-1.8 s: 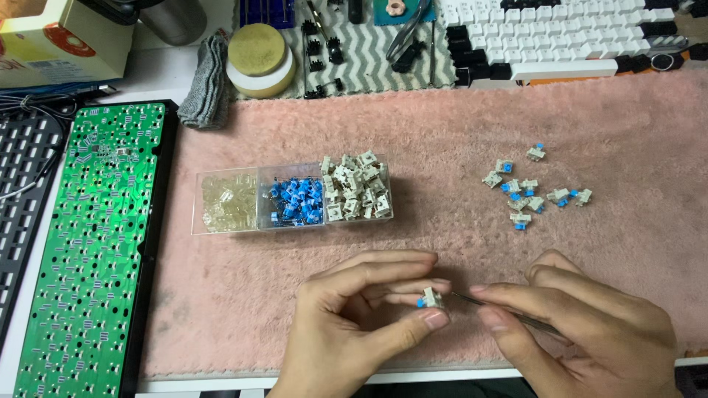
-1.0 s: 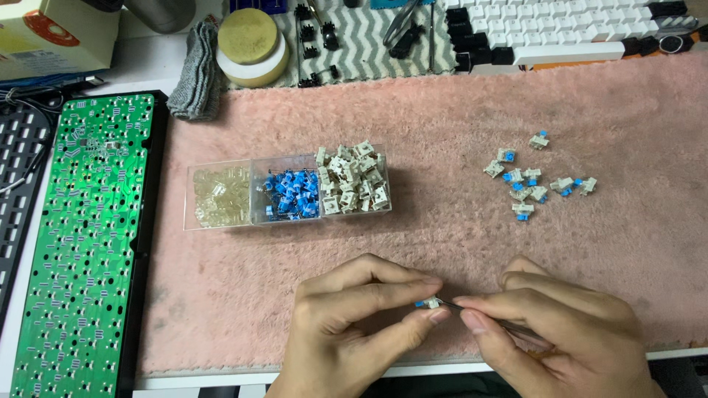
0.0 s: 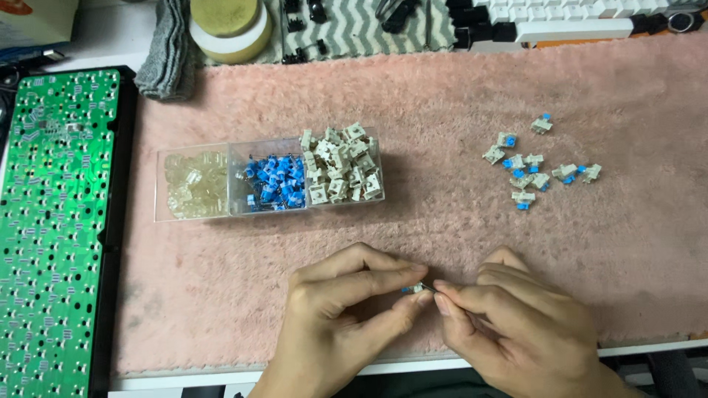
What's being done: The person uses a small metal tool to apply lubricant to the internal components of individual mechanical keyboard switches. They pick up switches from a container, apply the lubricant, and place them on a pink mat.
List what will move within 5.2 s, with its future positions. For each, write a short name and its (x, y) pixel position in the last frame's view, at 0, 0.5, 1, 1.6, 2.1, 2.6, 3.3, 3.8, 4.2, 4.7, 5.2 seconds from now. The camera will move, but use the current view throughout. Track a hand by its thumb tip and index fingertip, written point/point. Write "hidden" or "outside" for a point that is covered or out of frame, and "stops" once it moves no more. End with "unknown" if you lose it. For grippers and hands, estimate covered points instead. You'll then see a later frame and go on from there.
small metal tool: (431, 290) (484, 308) (511, 302) (480, 300) hidden hidden (343, 168) (364, 163) (381, 159) (401, 153) (424, 162)
white keyboard switch with blue stem: (417, 289) (416, 293) (418, 300) (411, 299) (407, 296) (397, 290) (278, 186) (264, 166) (248, 172) (350, 151) (367, 162)
left hand: (424, 298)/(427, 275) (425, 307)/(433, 284) (424, 313)/(438, 293) (421, 317)/(425, 286) (422, 317)/(423, 285) (398, 323)/(396, 275) (237, 224)/(241, 183) (214, 207)/(224, 152) (210, 193)/(198, 175) (133, 181)/(131, 171) (175, 173)/(173, 159)
right hand: (438, 290)/(441, 294) (445, 296)/(444, 297) (459, 295)/(452, 320) (457, 311)/(442, 300) (477, 296)/(452, 280) (422, 300)/(405, 275) (306, 193)/(303, 168) (277, 180)/(256, 151) (264, 184)/(243, 160) (361, 163)/(349, 140) (378, 183)/(368, 151)

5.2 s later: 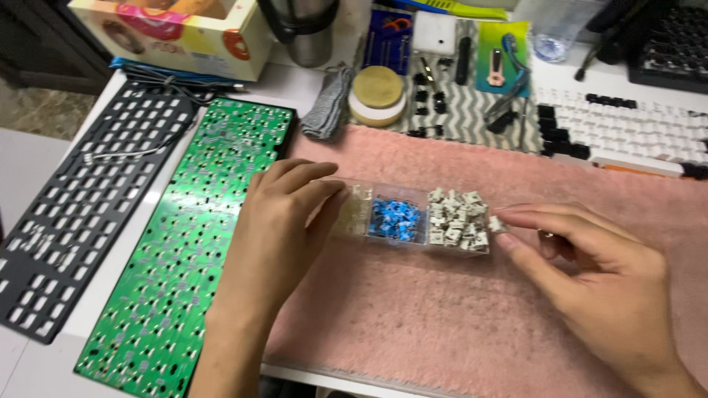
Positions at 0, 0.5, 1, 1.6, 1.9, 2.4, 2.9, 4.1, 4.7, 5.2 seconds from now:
small metal tool: (547, 234) hidden hidden hidden hidden (602, 359) (553, 340) (477, 294) (590, 332) (580, 351)
white keyboard switch with blue stem: (496, 224) (470, 237) hidden hidden hidden hidden hidden hidden hidden hidden
white keyboard switch with blue stem: (568, 245) (568, 245) (568, 245) (565, 246) (553, 276) (536, 341) (501, 302) (493, 302) (505, 332) (520, 333)
left hand: (343, 197)/(344, 188) (364, 198)/(364, 180) (460, 272)/(475, 252) (550, 352)/(552, 321) (549, 339)/(553, 324) (560, 358)/(561, 322) (503, 313)/(509, 289) (491, 322)/(488, 290) (533, 355)/(502, 311) (564, 346)/(546, 322)
right hand: (500, 241)/(500, 217) (472, 256)/(474, 246) (603, 255)/(597, 237) (566, 255)/(569, 232) (568, 287)/(563, 269) (547, 358)/(534, 338) (507, 357)/(511, 312) (438, 215)/(407, 192) (583, 343)/(567, 326) (595, 364)/(591, 345)

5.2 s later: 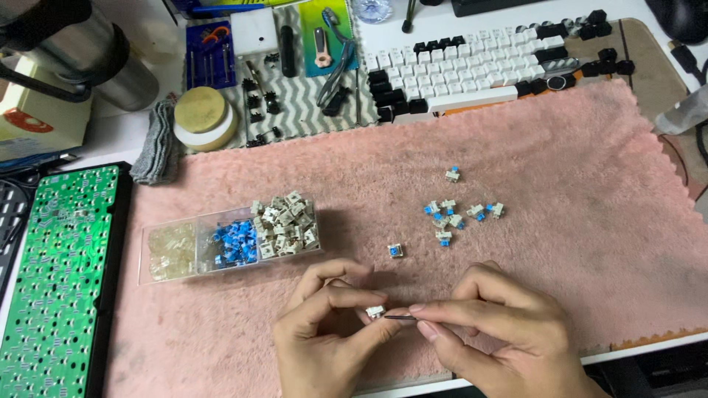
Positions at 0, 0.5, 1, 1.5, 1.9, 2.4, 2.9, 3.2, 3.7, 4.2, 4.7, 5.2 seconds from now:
small metal tool: (407, 317) (388, 323) (372, 336) (372, 335) (368, 337) (365, 332) (366, 336) (370, 350) (368, 354) (380, 341) (362, 339) (384, 319)
white keyboard switch with blue stem: (375, 312) (363, 321) (349, 335) (347, 337) (344, 339) (339, 342) (334, 344) (334, 361) (329, 364) (331, 364) (329, 352) (326, 323)
left hand: (404, 314)/(381, 298) (390, 319)/(369, 311) (373, 333)/(353, 327) (370, 335)/(350, 333) (367, 346)/(361, 329) (352, 343)/(354, 327) (349, 365)/(348, 337) (347, 386)/(346, 354) (344, 381)/(342, 360) (340, 376)/(345, 356) (340, 368)/(347, 342) (336, 341)/(336, 315)
right hand: (425, 324)/(413, 309) (405, 328)/(390, 313) (390, 338)/(376, 324) (391, 340)/(377, 325) (385, 334)/(375, 326) (383, 332)/(370, 324) (385, 344)/(373, 325) (386, 351)/(378, 333) (383, 359)/(373, 342) (393, 350)/(375, 337) (380, 349)/(369, 330) (396, 327)/(386, 308)

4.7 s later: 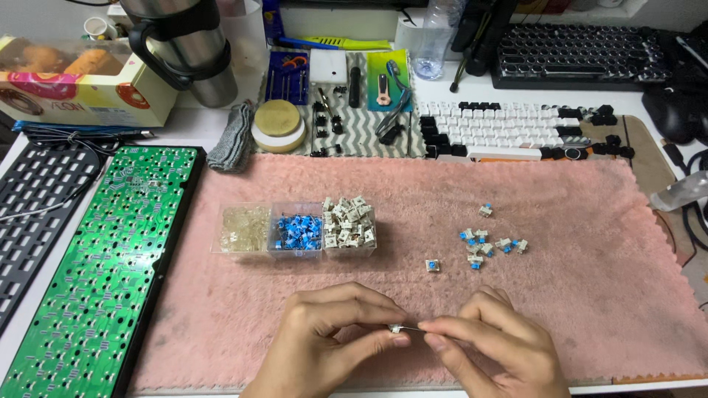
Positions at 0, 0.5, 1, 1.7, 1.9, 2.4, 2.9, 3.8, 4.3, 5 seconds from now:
small metal tool: (416, 328) (439, 312) (445, 318) (433, 324) (431, 325) (424, 327) (419, 327) (419, 322) (414, 319) (421, 316)
white keyboard switch with blue stem: (396, 328) (390, 307) (398, 309) (405, 318) (405, 317) (403, 316) (402, 316) (404, 324) (393, 316) (402, 314)
left hand: (406, 343)/(412, 323) (398, 323)/(399, 302) (400, 330)/(401, 286) (409, 338)/(409, 314) (410, 339)/(411, 313) (410, 327)/(407, 305) (409, 327)/(405, 305) (405, 335)/(417, 320) (402, 329)/(405, 310) (408, 334)/(406, 302)
right hand: (431, 339)/(423, 321) (449, 321)/(443, 303) (444, 326)/(440, 304) (445, 335)/(441, 320) (444, 337)/(441, 320) (436, 343)/(433, 323) (435, 342)/(427, 330) (429, 330)/(429, 348) (426, 331)/(419, 326) (418, 324)/(405, 307)

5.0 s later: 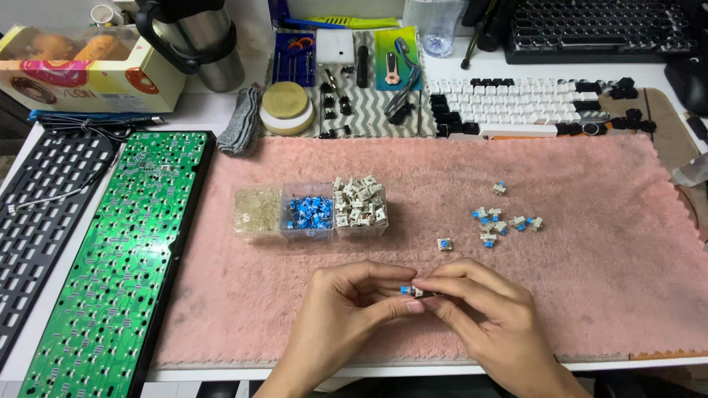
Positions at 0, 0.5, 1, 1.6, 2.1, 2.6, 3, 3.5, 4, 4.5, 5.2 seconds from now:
small metal tool: (432, 292) (438, 290) (375, 220) (345, 179) (330, 171) (283, 184) (361, 163) (408, 183) (344, 216) (372, 212) (445, 246)
white keyboard switch with blue stem: (413, 291) (416, 291) (345, 226) (330, 183) (322, 177) (333, 171) (341, 166) (384, 185) hidden hidden hidden
left hand: (419, 310)/(416, 279) (409, 309)/(404, 286) (332, 246)/(331, 221) (292, 194)/(286, 179) (259, 185)/(250, 163) (220, 192)/(220, 178) (234, 195)/(238, 183) (243, 201)/(250, 181) (294, 224)/(281, 177) (333, 227)/(325, 204) (363, 237)/(361, 221)
right hand: (428, 300)/(415, 283) (427, 297)/(419, 282) (361, 236)/(354, 219) (336, 196)/(328, 181) (325, 181)/(318, 170) (300, 188)/(275, 178) (350, 174)/(343, 154) (397, 196)/(386, 180) (351, 219)/(336, 200) (384, 210)/(364, 194) (448, 248)/(436, 236)

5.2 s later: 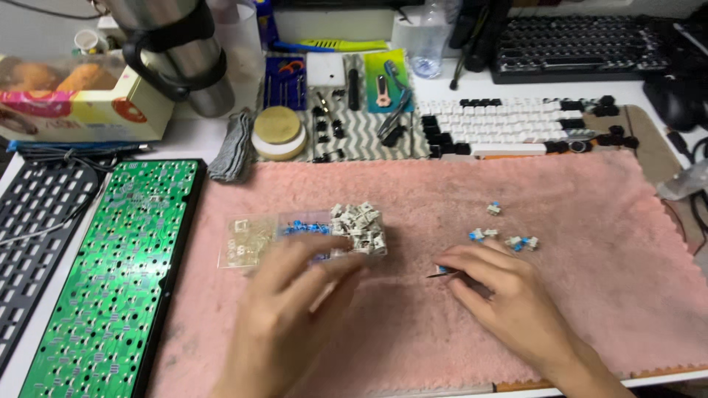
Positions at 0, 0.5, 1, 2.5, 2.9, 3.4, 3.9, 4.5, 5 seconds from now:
small metal tool: (445, 274) (474, 316) (483, 318) (501, 355) (495, 367) (492, 367) (506, 348) (500, 359) (495, 366)
white keyboard switch with blue stem: (442, 269) (438, 307) (432, 317) (439, 343) (440, 356) (441, 354) (440, 349) stops
left hand: (364, 275)/(361, 259) (435, 325)/(436, 285) (440, 333)/(438, 312) (451, 360)/(445, 339) (450, 373)/(453, 354) (449, 369)/(454, 350) (437, 343)/(436, 331) (451, 360)/(446, 336) (448, 363)/(443, 339)
right hand: (449, 276)/(436, 264) (441, 318)/(436, 287) (445, 322)/(438, 293) (461, 350)/(456, 351) (457, 362)/(451, 363) (457, 359)/(455, 360) (471, 345)/(468, 342) (465, 355)/(458, 349) (458, 358)/(453, 354)

